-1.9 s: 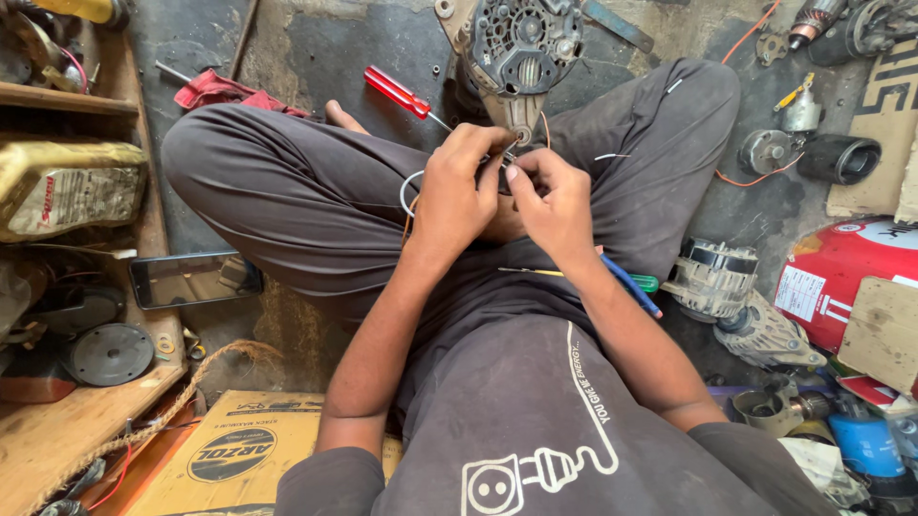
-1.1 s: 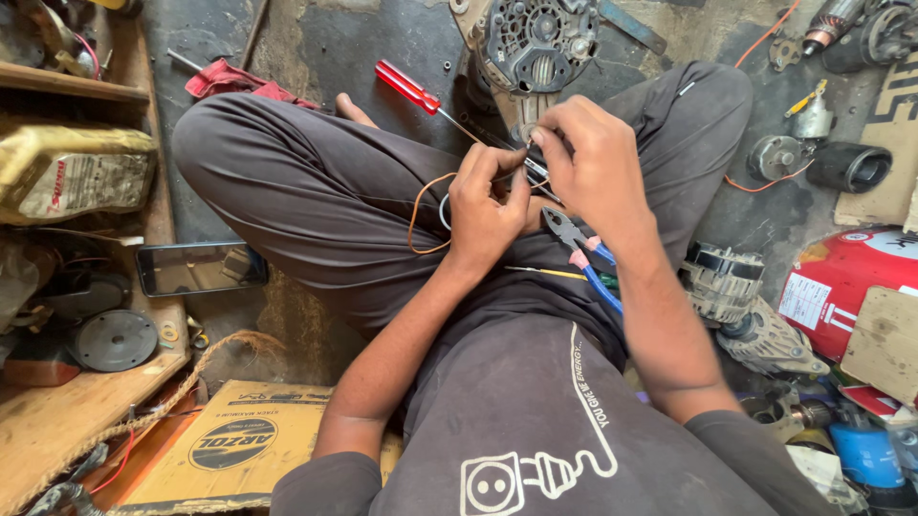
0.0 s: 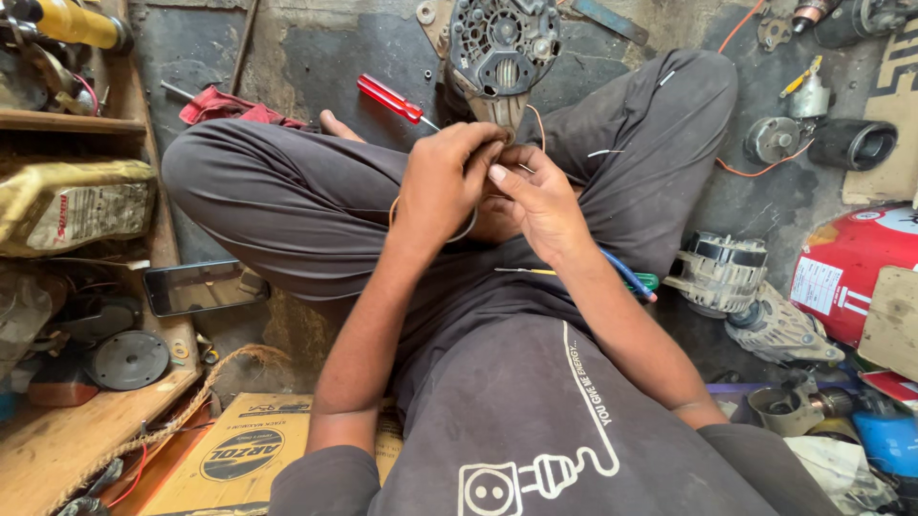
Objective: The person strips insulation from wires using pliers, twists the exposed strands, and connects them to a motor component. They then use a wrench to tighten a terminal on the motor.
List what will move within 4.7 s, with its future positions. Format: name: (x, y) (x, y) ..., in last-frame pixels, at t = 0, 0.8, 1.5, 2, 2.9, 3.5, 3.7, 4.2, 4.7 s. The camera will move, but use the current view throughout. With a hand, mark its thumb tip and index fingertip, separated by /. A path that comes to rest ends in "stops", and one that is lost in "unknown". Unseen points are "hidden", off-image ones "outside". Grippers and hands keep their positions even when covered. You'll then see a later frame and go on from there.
blue-handled pliers: (620, 269) (620, 269) (620, 269) (620, 269) (567, 246) (574, 258) (581, 263) (602, 257) (580, 235)
alternator with black cover: (501, 43) (501, 43) (501, 43) (501, 43) (501, 43) (501, 43) (501, 43) (501, 43) (509, 63)
pale grey looped wire: (468, 225) (526, 236) (492, 262) (495, 231) (508, 226) (502, 221) (509, 225) (524, 233) (550, 230)
thin orange-brown wire: (536, 122) (539, 124) (543, 149) stops
left hand: (499, 147)/(501, 131) (491, 168)/(494, 152) (509, 157)/(492, 158) (486, 159)/(503, 165) (494, 141)/(495, 148) (502, 156)/(484, 142) (506, 162)/(493, 166) (501, 163)/(517, 155) (546, 167)/(554, 149)
right hand: (505, 171)/(501, 160) (521, 162)/(519, 171) (506, 218)/(507, 205) (528, 216)/(528, 200) (565, 282)/(564, 257) (578, 293)/(586, 258) (592, 292)/(603, 272) (620, 330)/(589, 278) (621, 292)/(563, 258)

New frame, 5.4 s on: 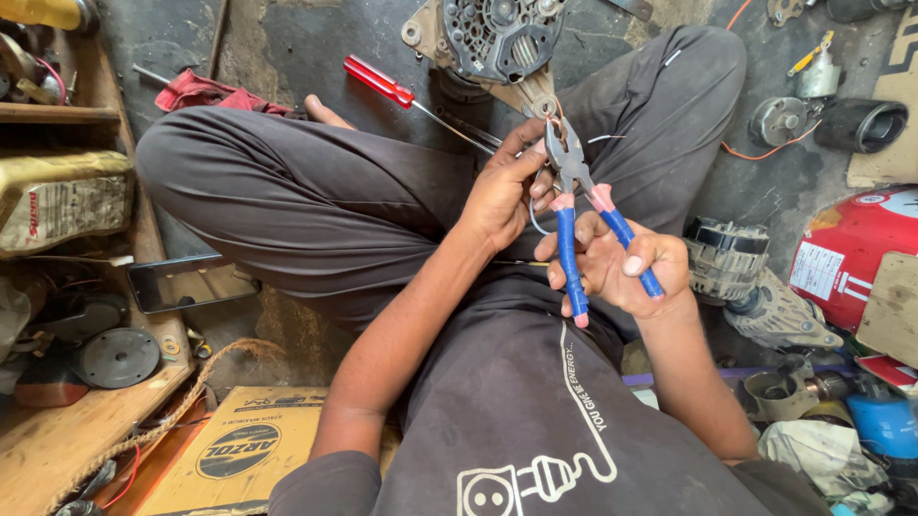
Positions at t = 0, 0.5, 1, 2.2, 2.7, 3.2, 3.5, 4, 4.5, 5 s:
blue-handled pliers: (585, 208) (585, 211) (586, 207) (596, 212) (582, 236) (569, 230) (565, 226) (566, 222) (569, 225) (577, 251)
alternator with black cover: (493, 32) (495, 35) (498, 39) (513, 43) (506, 41) (496, 43) (494, 48) (495, 43) (499, 40) (509, 33)
pale grey looped wire: (539, 215) (537, 219) (537, 219) (602, 191) (593, 184) (590, 177) (592, 180) (596, 177) (598, 181) (628, 188)
left hand: (541, 146)/(550, 125) (537, 147)/(549, 130) (537, 148)/(552, 147) (534, 114)/(551, 105) (528, 114)/(542, 109) (519, 111)/(540, 100) (517, 115)/(538, 101) (516, 115)/(533, 108) (521, 116)/(534, 110) (546, 123)/(540, 122)
right hand: (639, 263)/(583, 240) (647, 259)/(580, 244) (643, 249)/(600, 238) (595, 275)/(578, 222) (618, 297)/(562, 240) (612, 278)/(581, 254) (602, 271)/(580, 247) (599, 270)/(579, 247) (592, 278)/(579, 252) (607, 318)/(547, 252)

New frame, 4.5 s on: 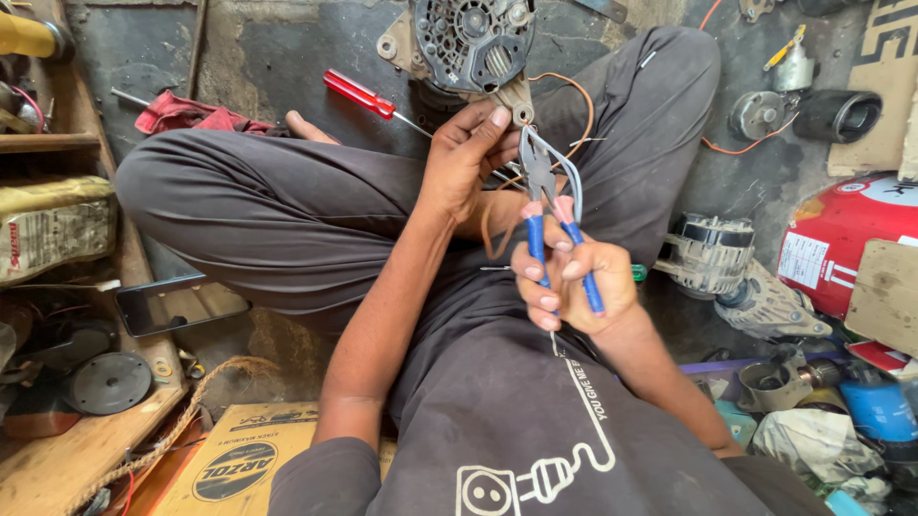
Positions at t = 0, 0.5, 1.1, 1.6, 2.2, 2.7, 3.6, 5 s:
blue-handled pliers: (549, 218) (559, 244) (601, 294) stops
alternator with black cover: (469, 40) (476, 33) (453, 27) (483, 17) stops
pale grey looped wire: (561, 169) (583, 173) (574, 148) stops
long bright orange wire: (740, 151) (740, 151) (740, 151) (778, 112) outside (641, 7) (633, 59) (641, 74)
left hand: (498, 114)/(511, 107) (522, 120)/(517, 119) (502, 122)/(500, 117) (475, 126)/(481, 104) (591, 145)/(610, 143) (620, 190)/(625, 143) (619, 234)/(641, 189) (621, 210)/(611, 215)
right hand: (576, 269)/(562, 244) (592, 308)/(530, 246) (742, 133)/(762, 127) (798, 93)/(805, 97) (613, 213)/(629, 203) (610, 320)/(610, 287) (662, 200)/(633, 194) (630, 210)/(643, 208)

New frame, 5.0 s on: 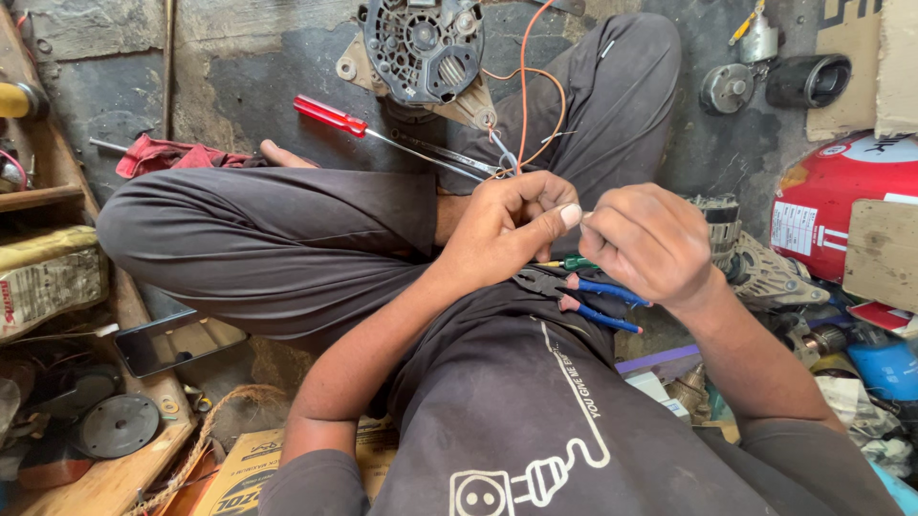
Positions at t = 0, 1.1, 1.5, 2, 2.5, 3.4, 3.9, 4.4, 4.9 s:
long bright orange wire: (524, 100) (524, 95) (517, 95) (504, 89) (491, 92) (506, 69) (491, 56) (510, 21) (492, 38)
left hand: (578, 214)/(571, 219) (576, 240)/(581, 211) (586, 251)/(584, 235) (607, 244)/(615, 210) (602, 220)/(603, 197) outside (477, 60)/(466, 28) (488, 125)/(507, 91) (485, 147)/(505, 107)
right hand: (588, 212)/(598, 210) (597, 219)/(608, 214) (603, 253)/(606, 239) (631, 237)/(633, 213) (624, 209)/(632, 197) (519, 35)/(518, 20) (521, 51)/(524, 41) (539, 111)/(530, 106) (551, 117)/(545, 111)

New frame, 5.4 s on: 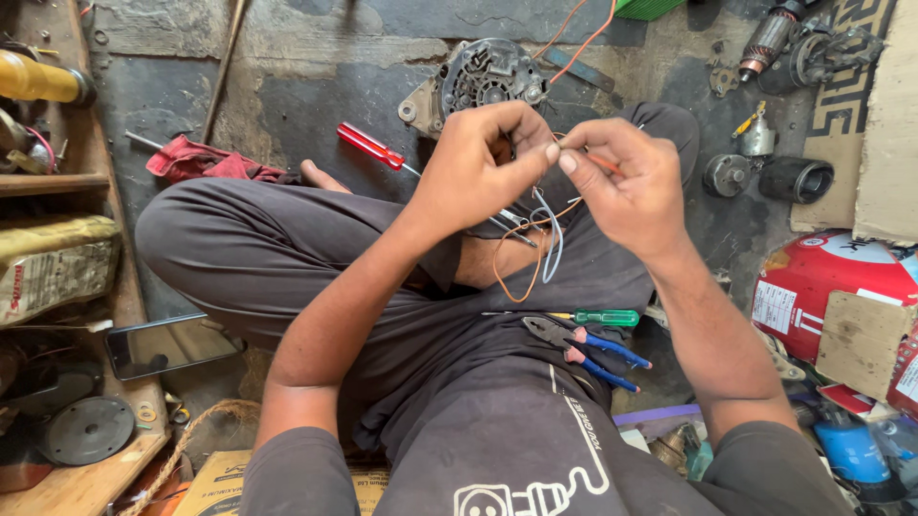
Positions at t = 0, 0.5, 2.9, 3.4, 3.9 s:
alternator with black cover: (488, 89) (497, 102) hidden (500, 139) (563, 146)
long bright orange wire: (588, 151) (574, 54) (622, 41) stops
left hand: (550, 152)/(538, 151) (528, 108)/(535, 60) unknown
right hand: (564, 154)/(569, 146) (561, 100)/(569, 95) (612, 338)/(609, 315) (656, 158)/(651, 143) (590, 161)/(599, 155)

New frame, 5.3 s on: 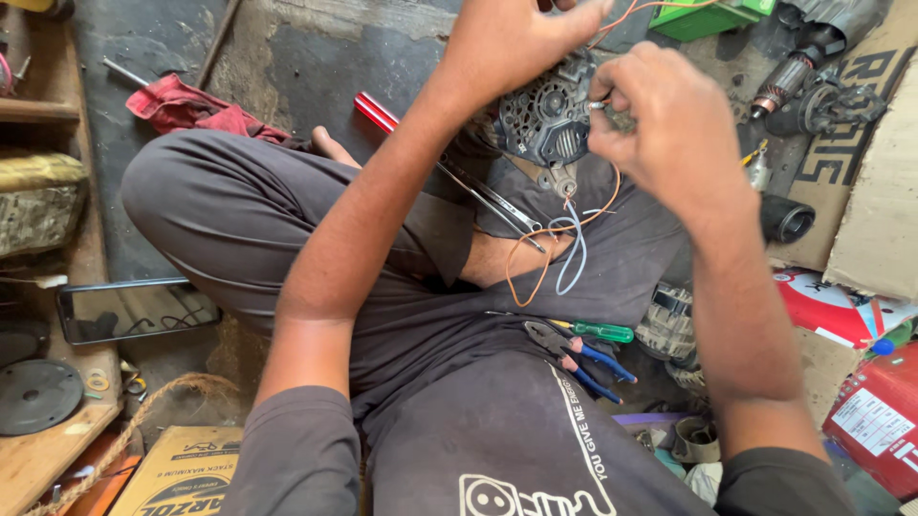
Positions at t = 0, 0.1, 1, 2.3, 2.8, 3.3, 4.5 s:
small metal nut: (597, 105) (598, 100) (600, 93) (607, 92) (609, 82) (605, 84) hidden
right hand: (594, 118)/(603, 88) (603, 119)/(616, 79) (602, 106)/(619, 81) (604, 121)/(624, 121) (624, 142)/(634, 88) (638, 173)/(626, 168) (521, 221)/(510, 185)

